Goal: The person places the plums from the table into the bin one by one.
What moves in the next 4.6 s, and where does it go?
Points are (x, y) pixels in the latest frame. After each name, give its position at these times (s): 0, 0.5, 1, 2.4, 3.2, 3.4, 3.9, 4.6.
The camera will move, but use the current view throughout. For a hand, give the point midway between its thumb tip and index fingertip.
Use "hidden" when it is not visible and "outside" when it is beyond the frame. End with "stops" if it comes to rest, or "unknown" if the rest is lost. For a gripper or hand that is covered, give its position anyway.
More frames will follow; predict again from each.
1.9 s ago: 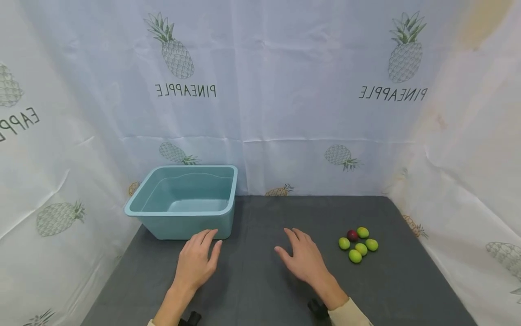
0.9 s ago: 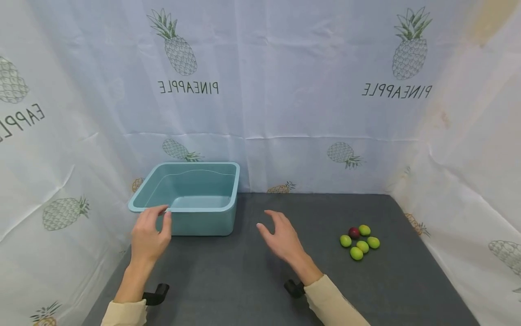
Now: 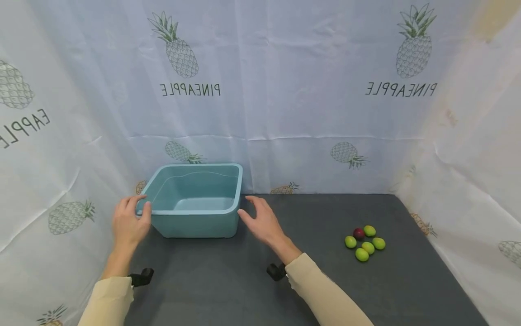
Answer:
light blue plastic bin: (193, 199) (193, 199) (193, 199) (209, 203) (215, 205) (218, 206) (224, 207) (231, 208)
left hand: (141, 201) (136, 197) (139, 199) (155, 202) (164, 203) (166, 204) (172, 206) (180, 207)
right hand: (242, 205) (234, 200) (233, 198) (249, 201) (258, 204) (260, 205) (267, 206) (277, 209)

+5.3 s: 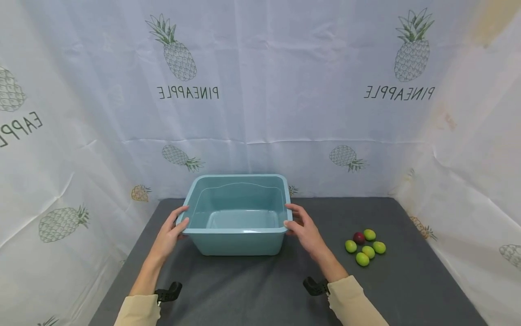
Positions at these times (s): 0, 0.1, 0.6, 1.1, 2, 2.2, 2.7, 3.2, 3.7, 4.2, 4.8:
light blue plastic bin: (238, 214) (239, 214) (246, 215) (254, 217) (265, 220) (268, 220) (272, 222) (275, 224) (277, 226) stops
left hand: (184, 214) (186, 214) (194, 216) (203, 217) (215, 221) (217, 223) (221, 224) (223, 225) (225, 229) (226, 224) (228, 222)
right hand: (286, 214) (287, 214) (295, 216) (306, 219) (321, 222) (324, 224) (329, 225) (332, 227) (336, 229) (337, 231) (343, 232)

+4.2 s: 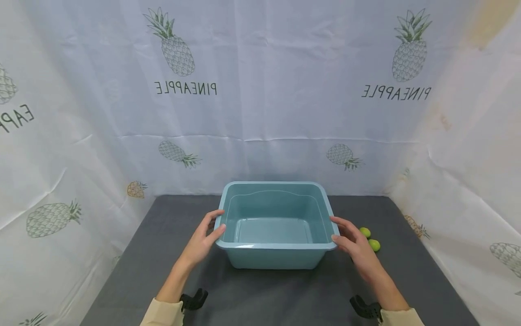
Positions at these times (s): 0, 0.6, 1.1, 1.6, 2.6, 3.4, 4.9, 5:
green plum: (374, 245) (374, 245) (374, 245) (374, 245) (374, 245) (377, 243) (371, 230) (370, 229)
right hand: (334, 229) (339, 229) (358, 232) (373, 230) (378, 242) (376, 246) (372, 230) (371, 229)

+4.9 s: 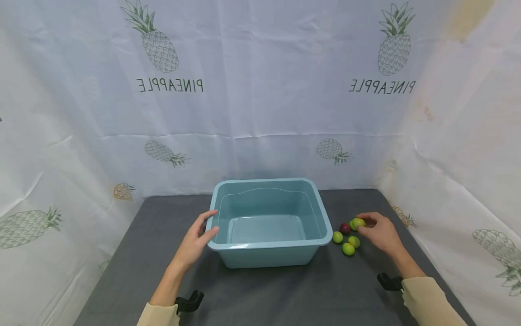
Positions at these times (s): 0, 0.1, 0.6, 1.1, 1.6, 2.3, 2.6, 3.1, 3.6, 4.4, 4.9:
green plum: (359, 223) (358, 222) (356, 215) (352, 208) (341, 203) (316, 193) (305, 189) (284, 183) (267, 180) (242, 179) (236, 192)
right hand: (361, 223) (360, 222) (358, 215) (353, 208) (341, 202) (316, 194) (306, 189) (284, 185) (266, 181) (242, 181) (235, 194)

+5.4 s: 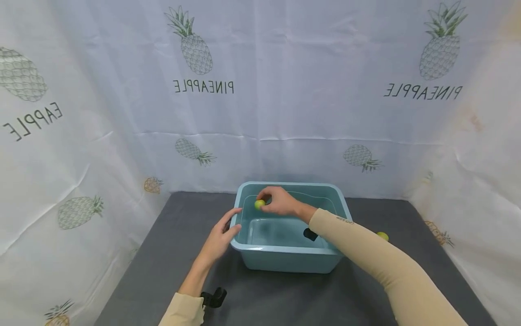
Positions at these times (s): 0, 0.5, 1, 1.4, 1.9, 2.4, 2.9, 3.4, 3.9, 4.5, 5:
green plum: (260, 205) (258, 209) (262, 224) stops
right hand: (257, 206) (255, 211) (258, 203) (272, 190) (296, 189) (317, 195) (339, 203) (363, 211) (378, 217) (386, 220) (390, 225)

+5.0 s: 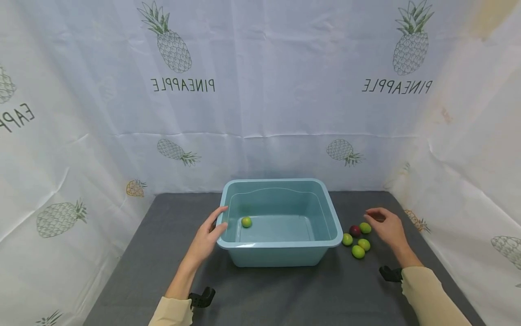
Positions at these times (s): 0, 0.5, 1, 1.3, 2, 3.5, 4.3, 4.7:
green plum: (365, 228) (365, 228) (365, 227) (366, 227) (365, 220) (346, 206) (323, 193) (309, 187)
right hand: (370, 216) (369, 222) (366, 226) (367, 226) (367, 218) (345, 205) (321, 194) (306, 188)

